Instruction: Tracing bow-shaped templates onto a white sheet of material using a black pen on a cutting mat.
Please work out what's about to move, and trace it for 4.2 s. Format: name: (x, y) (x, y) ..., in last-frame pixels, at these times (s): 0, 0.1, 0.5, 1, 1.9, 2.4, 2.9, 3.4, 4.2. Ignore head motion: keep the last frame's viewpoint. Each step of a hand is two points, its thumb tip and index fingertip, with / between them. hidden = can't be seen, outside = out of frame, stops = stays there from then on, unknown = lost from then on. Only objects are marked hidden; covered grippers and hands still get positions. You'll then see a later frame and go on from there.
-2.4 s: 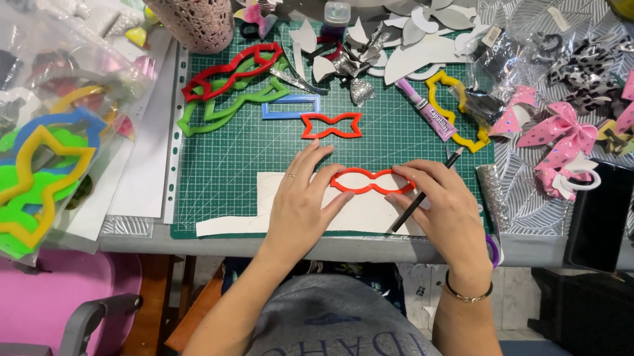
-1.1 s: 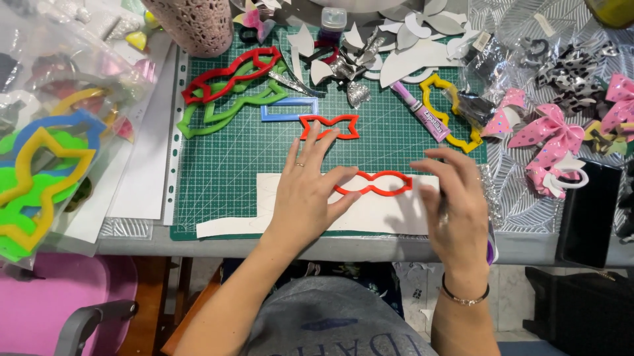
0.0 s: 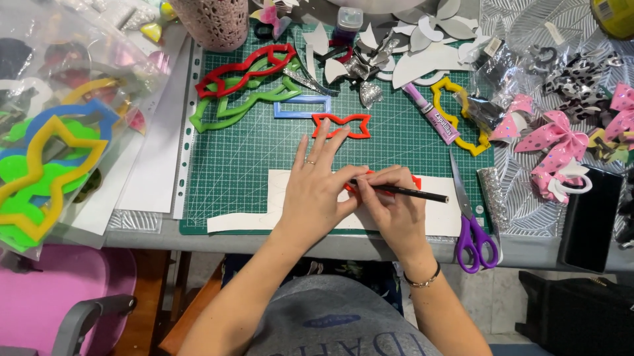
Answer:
black pencil: (398, 190) (399, 188) (410, 174) (425, 154) (437, 154) (452, 151) (438, 178) (402, 179) (422, 198)
right hand: (357, 182)/(372, 184) (359, 182)/(375, 185) (374, 180)/(389, 177) (386, 170)/(401, 167) (394, 171)/(411, 170) (416, 168)/(430, 167) (391, 181)/(407, 176) (363, 178)/(381, 177) (386, 178)/(396, 186)

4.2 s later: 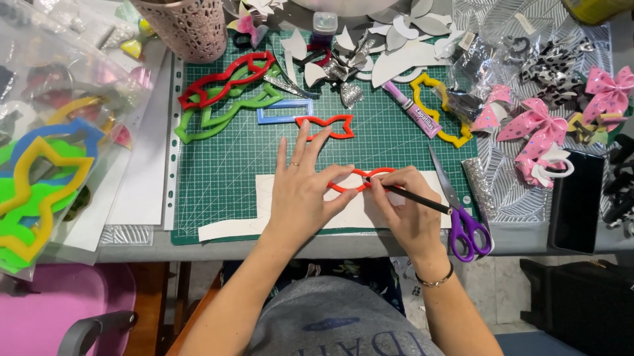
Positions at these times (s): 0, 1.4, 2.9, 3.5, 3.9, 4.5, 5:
long red rounded bow template: (368, 180) (367, 179) (227, 164) (232, 164) stops
short red notched bow template: (324, 127) (324, 127) (342, 163) (351, 203) stops
black pencil: (408, 196) (458, 186) (396, 187) (404, 214) stops
left hand: (356, 191)/(352, 170) (359, 193)/(352, 170) (230, 192)/(219, 192) (340, 217)/(329, 187) (338, 213)/(330, 189) stops
right hand: (371, 178)/(382, 186) (417, 175)/(429, 179) (360, 176)/(363, 151) (367, 210)/(375, 186) (366, 210)/(374, 187) (370, 211)/(377, 188) (371, 208)/(379, 185)

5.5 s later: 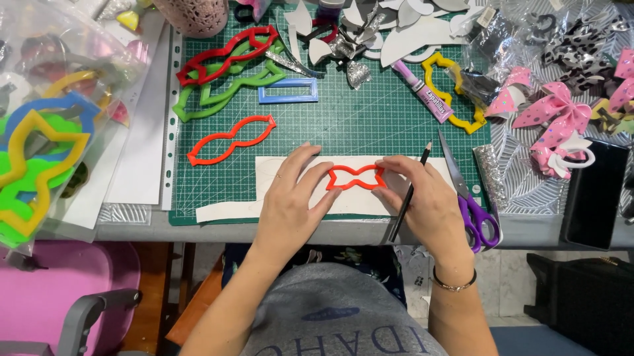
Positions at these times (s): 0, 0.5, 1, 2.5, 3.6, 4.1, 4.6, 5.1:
black pencil: (410, 193) (411, 194) (410, 193) (395, 187) (385, 176) (392, 150) (403, 163) (398, 159)
right hand: (371, 184)/(383, 161) (373, 185)/(383, 163) (375, 184)/(380, 164) (356, 179)/(375, 179) (343, 184)/(359, 180) (358, 170)/(370, 165) (380, 182)/(387, 174) (377, 177)/(385, 171)

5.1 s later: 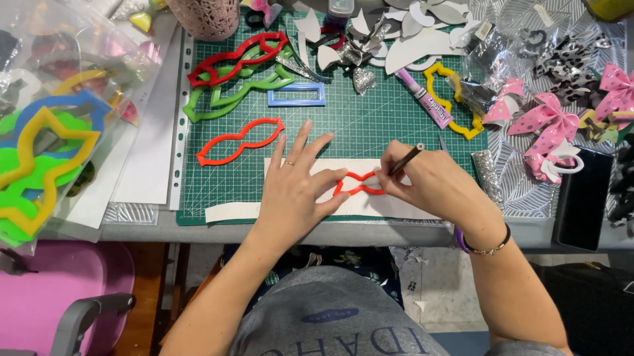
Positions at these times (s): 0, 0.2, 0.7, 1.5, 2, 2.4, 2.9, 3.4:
short red notched bow template: (362, 183) (361, 183) (362, 184) (361, 184) (362, 183) (357, 191) (355, 199) (353, 201)
black pencil: (402, 164) (407, 153) (395, 185) (399, 181) (417, 164) (410, 191) (404, 197) (401, 198)
left hand: (349, 192)/(344, 175) (348, 193)/(343, 176) (344, 193)/(343, 176) (347, 193)/(343, 175) (349, 193)/(344, 176) (347, 202)/(343, 182) (341, 217)/(335, 188) (334, 216)/(326, 192)
right hand: (382, 181)/(390, 175) (386, 172)/(393, 165) (357, 185)/(368, 180) (366, 184)/(373, 182) (392, 176)/(398, 171) (380, 187)/(378, 171) (369, 207)/(372, 183) (367, 208)/(369, 186)

